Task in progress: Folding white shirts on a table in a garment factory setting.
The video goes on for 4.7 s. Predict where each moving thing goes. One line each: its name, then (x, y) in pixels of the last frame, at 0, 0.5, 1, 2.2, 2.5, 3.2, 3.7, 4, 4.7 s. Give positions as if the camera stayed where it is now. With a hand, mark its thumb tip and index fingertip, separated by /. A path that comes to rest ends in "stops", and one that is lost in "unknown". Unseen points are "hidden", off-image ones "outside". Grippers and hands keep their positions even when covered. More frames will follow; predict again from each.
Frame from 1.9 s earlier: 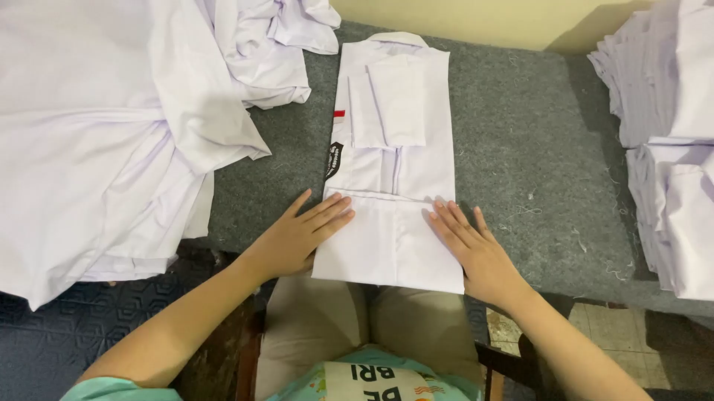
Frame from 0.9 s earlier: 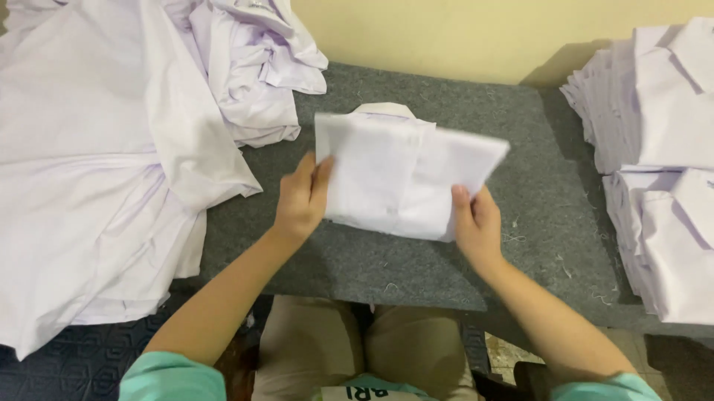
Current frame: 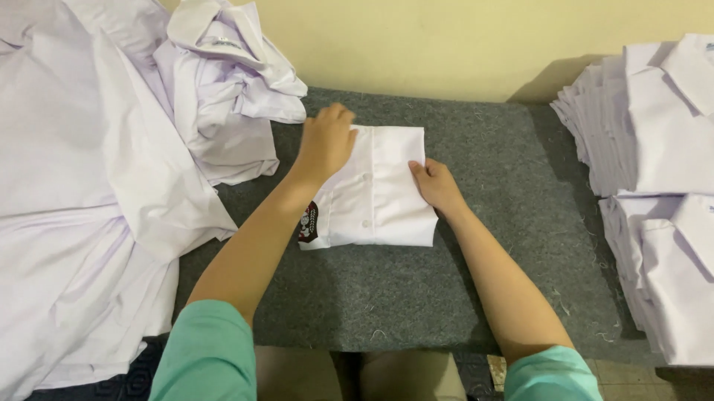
white collared shirt with flag patch: (370, 187) (370, 200) (367, 196) (363, 202) (360, 203) (361, 204) (361, 204) (362, 203) (366, 216)
left hand: (353, 134)/(351, 121) (364, 139)/(361, 140) (361, 132)/(356, 138) (380, 144)/(369, 122) (324, 226)/(298, 200) (319, 265)/(299, 236) (320, 283)/(306, 241) (334, 278)/(350, 247) (345, 277)/(354, 254)
right hand: (409, 164)/(407, 171) (406, 167)/(412, 172) (406, 168)/(415, 176) (427, 215)/(431, 199) (340, 214)/(346, 181) (339, 222)/(341, 193) (325, 242)/(326, 211) (357, 284)/(345, 233) (394, 277)/(377, 259)

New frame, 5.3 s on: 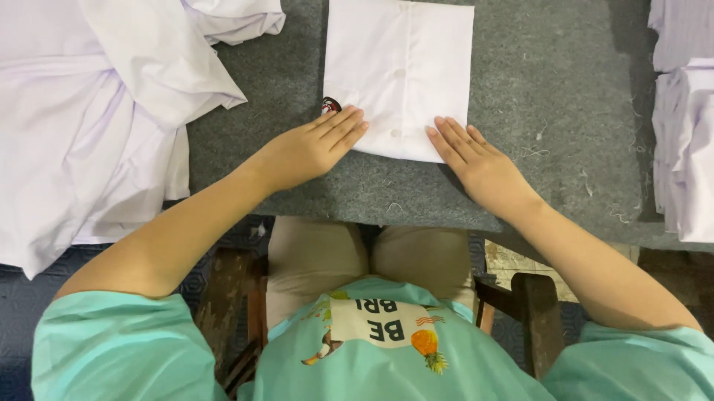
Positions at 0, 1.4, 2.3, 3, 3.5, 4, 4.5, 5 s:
white collared shirt with flag patch: (397, 80) (394, 84) (345, 61) (385, 79) (385, 82) (389, 83) (391, 94) (391, 89)
left hand: (340, 143)/(364, 127) (342, 64)/(313, 38) unknown
right hand: (456, 157)/(430, 132) (413, 32)/(428, 2) (364, 23)/outside (466, 121)/(463, 115) (455, 138)/(460, 147) (463, 52)/(467, 42) (446, 33)/(447, 27) (461, 51)/(460, 59)

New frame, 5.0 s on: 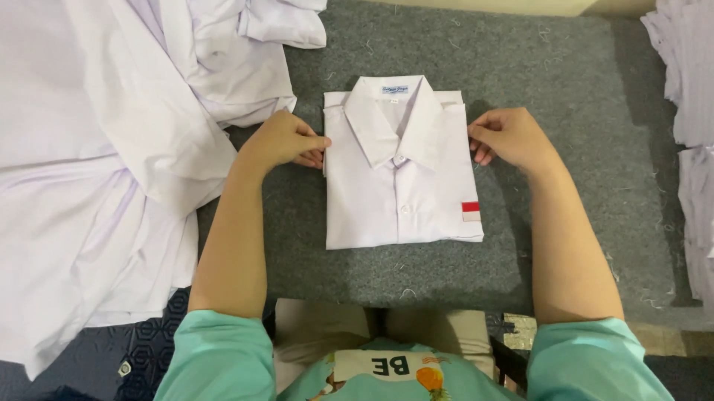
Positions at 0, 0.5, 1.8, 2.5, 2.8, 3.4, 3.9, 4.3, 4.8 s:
left hand: (334, 146)/(324, 151) (329, 168)/(327, 171) (326, 95)/(320, 86) (325, 97)/(325, 94) (339, 109)/(340, 100) (332, 100)/(336, 101) (336, 108)/(337, 111) (327, 104)/(324, 103) (333, 123)/(332, 129)
right hand: (470, 130)/(469, 136) (462, 147)/(469, 153) (460, 92)/(471, 109) (461, 94)/(460, 97) (464, 91)/(462, 99) (461, 99)/(465, 100) (453, 95)/(462, 114) (462, 90)/(466, 104) (464, 114)/(462, 117)

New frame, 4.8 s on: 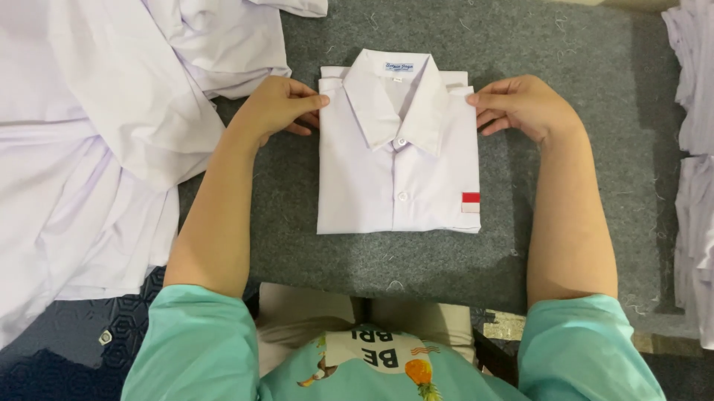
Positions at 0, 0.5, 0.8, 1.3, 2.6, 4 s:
left hand: (328, 101)/(327, 108) (329, 98)/(321, 80) (327, 98)/(321, 79) (329, 100)/(321, 82) (334, 92)/(337, 78) (442, 229)/(460, 183)
right hand: (468, 102)/(465, 105) (470, 95)/(466, 87) (465, 101)/(464, 82) (465, 101)/(468, 81) (469, 87)/(474, 81) (452, 60)/(470, 85)

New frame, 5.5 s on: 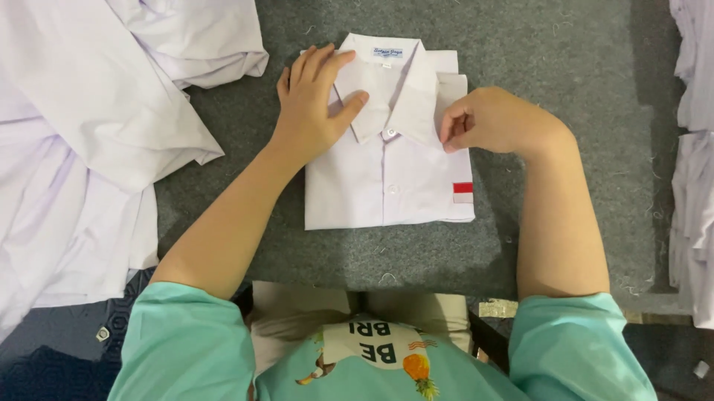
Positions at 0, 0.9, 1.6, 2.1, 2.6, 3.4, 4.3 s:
left hand: (362, 97)/(352, 58) (314, 69)/(312, 68) (310, 64)/(304, 60) (306, 66)/(306, 55) (324, 75)/(323, 66) (340, 61)/(334, 74) (314, 45)/(300, 7)
right hand: (449, 148)/(445, 150) (458, 81)/(460, 83) (473, 64)/(472, 70) (468, 73)/(470, 71) (339, 171)/(333, 123) (330, 206)/(315, 187) (464, 41)/(460, 61)

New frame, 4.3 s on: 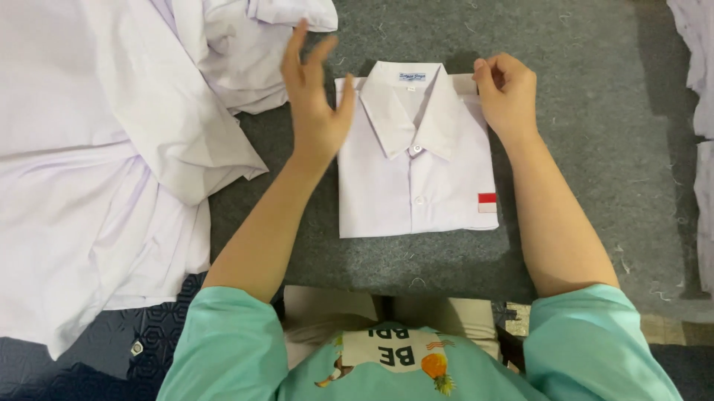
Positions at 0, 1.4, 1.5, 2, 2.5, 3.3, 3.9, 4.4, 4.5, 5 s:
left hand: (349, 75)/(340, 44) (456, 247)/(475, 197) (455, 223)/(460, 189) (386, 115)/(381, 93) (375, 108)/(373, 92) (404, 114)/(402, 97) (486, 102)/(464, 94) (475, 92)/(452, 95) (475, 91)/(451, 94) (466, 84)/(443, 85)
right hand: (481, 65)/(478, 83) (461, 101)/(464, 100) (460, 100)/(464, 99) (498, 120)/(486, 113) (481, 193)/(470, 185) (518, 166)/(519, 180) (480, 218)/(491, 229) (480, 222)/(481, 236) stops

